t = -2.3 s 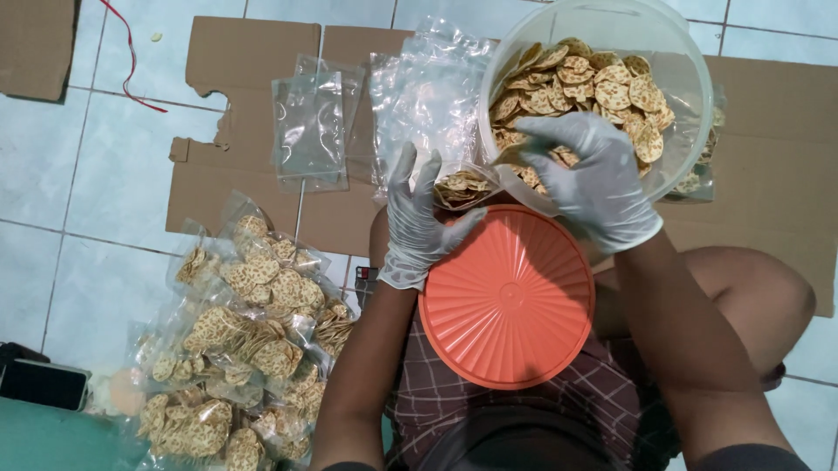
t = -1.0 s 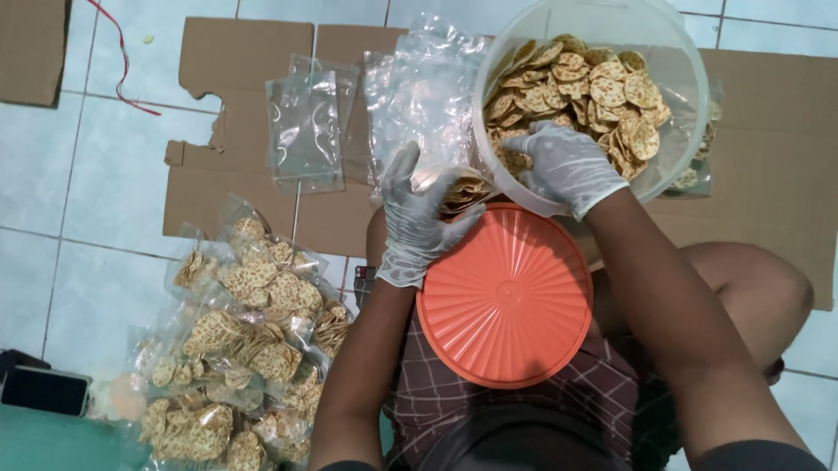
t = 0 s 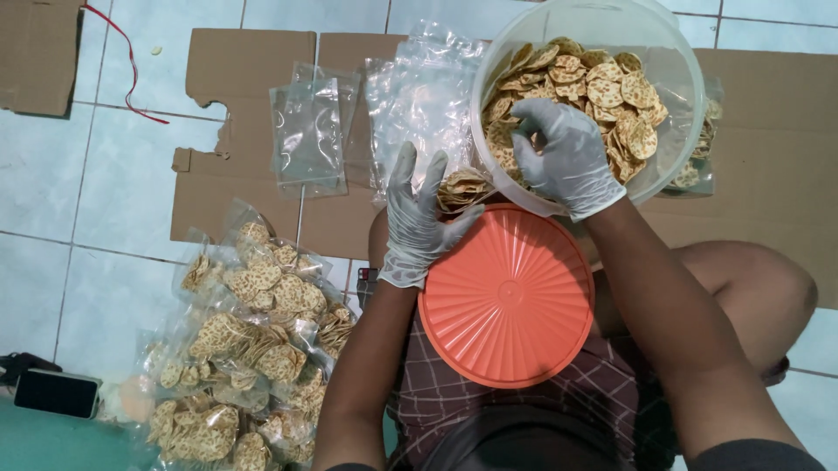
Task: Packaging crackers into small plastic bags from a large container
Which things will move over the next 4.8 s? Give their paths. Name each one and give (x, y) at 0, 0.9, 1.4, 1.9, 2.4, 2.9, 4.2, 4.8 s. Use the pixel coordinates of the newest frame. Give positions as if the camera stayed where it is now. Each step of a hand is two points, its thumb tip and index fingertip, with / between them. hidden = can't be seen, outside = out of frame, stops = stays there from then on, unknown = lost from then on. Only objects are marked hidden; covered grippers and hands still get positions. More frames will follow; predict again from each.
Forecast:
left hand: (484, 205)/(443, 155) (480, 203)/(443, 158) (477, 203)/(438, 157) (481, 211)/(433, 152) (481, 230)/(447, 166) (475, 201)/(457, 174) (481, 201)/(457, 182) (478, 199)/(409, 159)
right hand: (514, 135)/(511, 111) (473, 170)/(469, 167) (465, 208)/(453, 177) (460, 229)/(449, 184) (459, 230)/(459, 186) (528, 143)/(503, 125) (530, 147)/(501, 131) (527, 124)/(517, 106)

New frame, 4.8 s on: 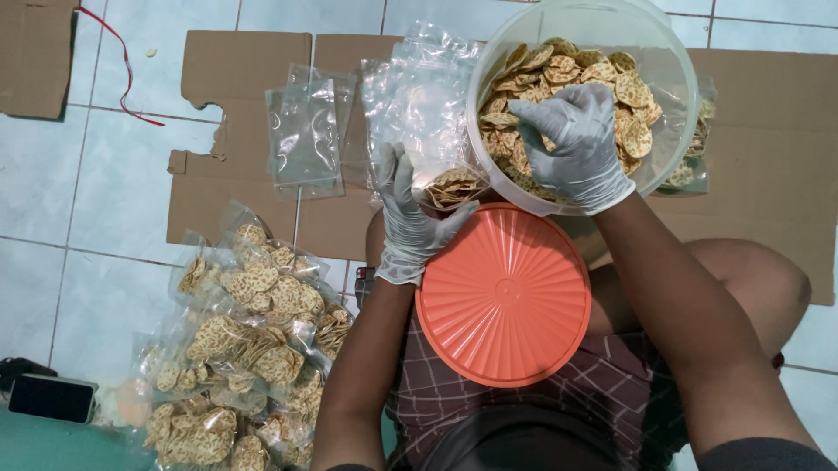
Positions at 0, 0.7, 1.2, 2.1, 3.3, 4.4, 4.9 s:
clear zip bag of crackers: (452, 190) (453, 188) (444, 195) (454, 188) (454, 190) (419, 178) (402, 177)
left hand: (475, 199)/(406, 159) (481, 203)/(419, 147) (472, 201)/(439, 159) (474, 202)/(452, 177) (479, 207)/(432, 152) (428, 191)/(410, 181) (417, 204)/(318, 110)
right hand: (523, 123)/(512, 105) (481, 158)/(466, 141) (462, 173)/(436, 154) (517, 153)/(503, 132) (531, 189)/(533, 176) (449, 200)/(445, 168) (438, 167)/(437, 168)

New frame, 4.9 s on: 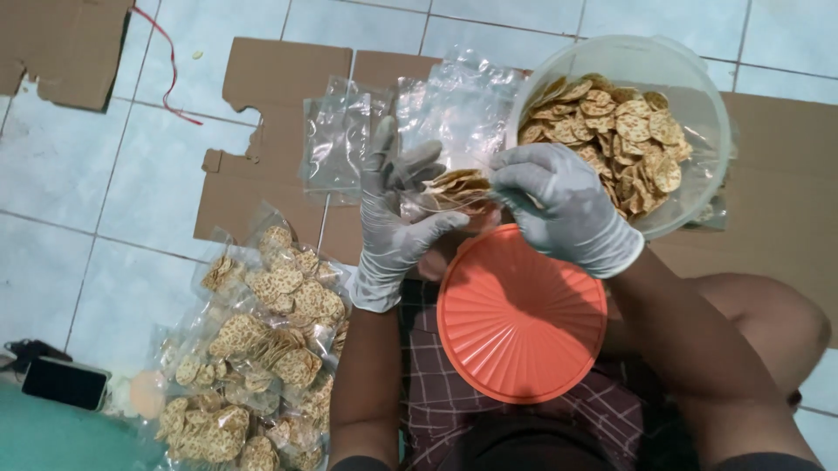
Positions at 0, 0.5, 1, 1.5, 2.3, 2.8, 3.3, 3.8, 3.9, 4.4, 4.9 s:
clear zip bag of crackers: (457, 194) (600, 280) (593, 323) (582, 330) (574, 341) (573, 339) (583, 333) (583, 300) stops
left hand: (470, 220)/(385, 125) (615, 279)/(593, 217) (614, 270)/(589, 252) (591, 270)/(562, 263) (582, 287)/(558, 269) (584, 283)/(559, 267) (578, 280)/(556, 251) (579, 247)/(556, 223) (584, 245)/(561, 221) (586, 241)/(562, 221) (577, 246)/(554, 218)
right hand: (491, 187)/(491, 188) (641, 247)/(641, 247) (634, 264)/(632, 261) (598, 278)/(638, 216) (588, 286)/(624, 227) (590, 280)/(607, 247) (603, 272)/(620, 252) (609, 238)/(628, 220) (606, 243)/(626, 219) (604, 246)/(621, 225) (613, 249)/(635, 228)

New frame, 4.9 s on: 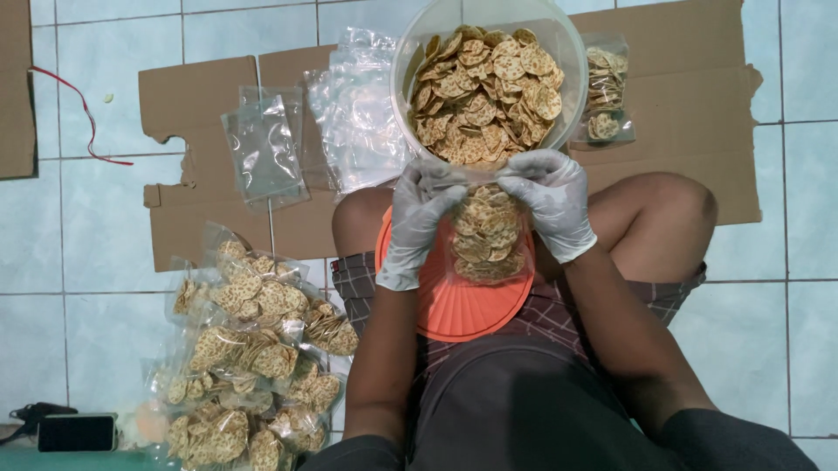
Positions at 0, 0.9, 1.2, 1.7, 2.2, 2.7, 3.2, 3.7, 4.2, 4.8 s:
clear zip bag of crackers: (487, 230) (488, 234) (490, 238) (494, 244) (492, 245) (494, 244) stops
left hand: (467, 188)/(442, 168) (467, 182)/(443, 165) (478, 187)/(452, 169) (479, 197)/(457, 184) (485, 198)/(462, 184) (471, 197)/(449, 177) (466, 199)/(441, 178) (458, 200)/(437, 188) (468, 207)/(444, 179) (466, 203)/(452, 185)

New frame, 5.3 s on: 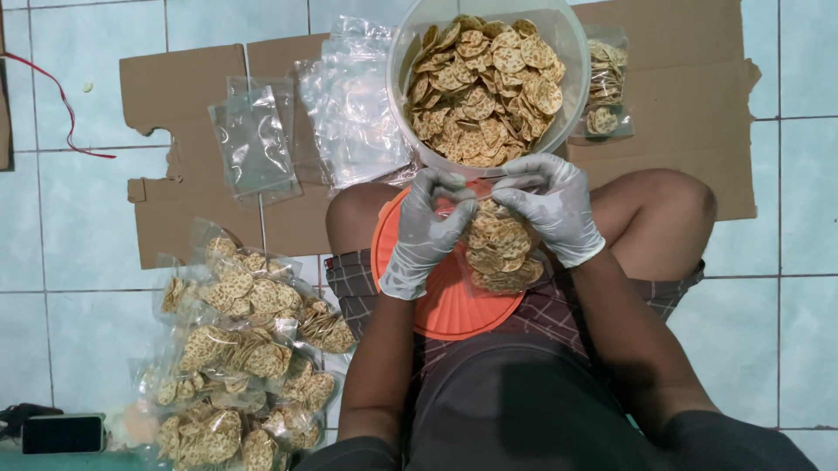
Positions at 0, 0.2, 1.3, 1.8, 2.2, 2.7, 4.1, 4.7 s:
clear zip bag of crackers: (500, 242) (500, 240) (498, 238) (499, 242) (494, 242) (487, 248) (466, 205) (476, 174)
left hand: (476, 201)/(458, 180) (470, 202)/(449, 177) (471, 210)/(445, 172) (477, 201)/(453, 182) (451, 202)/(435, 181) (453, 206)/(440, 183) (471, 210)/(425, 169) (496, 266)/(463, 175)
right hand: (492, 194)/(505, 165) (497, 191)/(508, 164) (500, 192)/(513, 163) (494, 195)/(507, 160) (514, 178)/(531, 156) (497, 196)/(511, 159) (500, 199)/(529, 122) (491, 215)/(517, 141)

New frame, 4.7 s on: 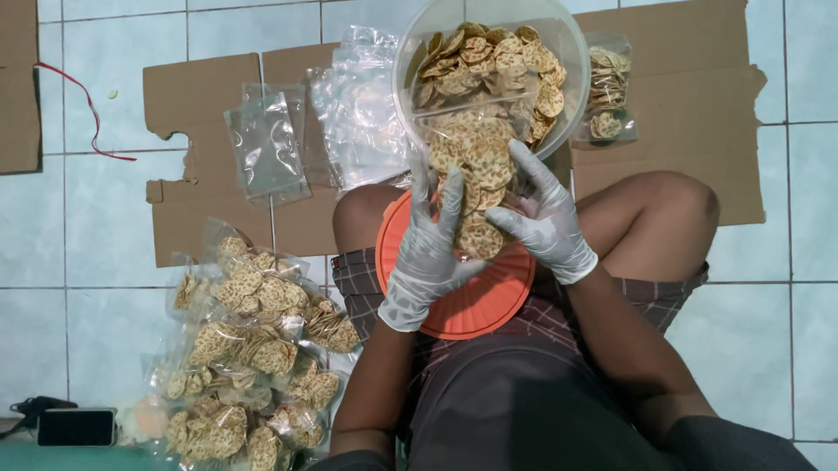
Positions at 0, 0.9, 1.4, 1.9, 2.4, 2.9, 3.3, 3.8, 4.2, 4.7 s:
clear zip bag of crackers: (474, 173) (473, 175) (494, 158) (568, 142) (646, 113) (673, 88) (661, 82) (650, 97) (650, 97) hidden
left hand: (495, 265)/(461, 174) (505, 258)/(469, 184) (540, 257)/(513, 167) (616, 217)/(595, 121) (696, 174)/(681, 84) (690, 139)/(701, 68) (677, 134)/(683, 68) (668, 140)/(670, 67) (591, 156)/(590, 84) (410, 131)/(385, 106)
right hand: (490, 214)/(515, 142) (479, 219)/(499, 164) (516, 208)/(542, 150) (599, 167)/(621, 120) (680, 119)/(707, 83) (703, 87)/(724, 55) (690, 81)/(713, 48) (676, 90)/(686, 57) (597, 104)/(592, 75) (440, 134)/(422, 108)

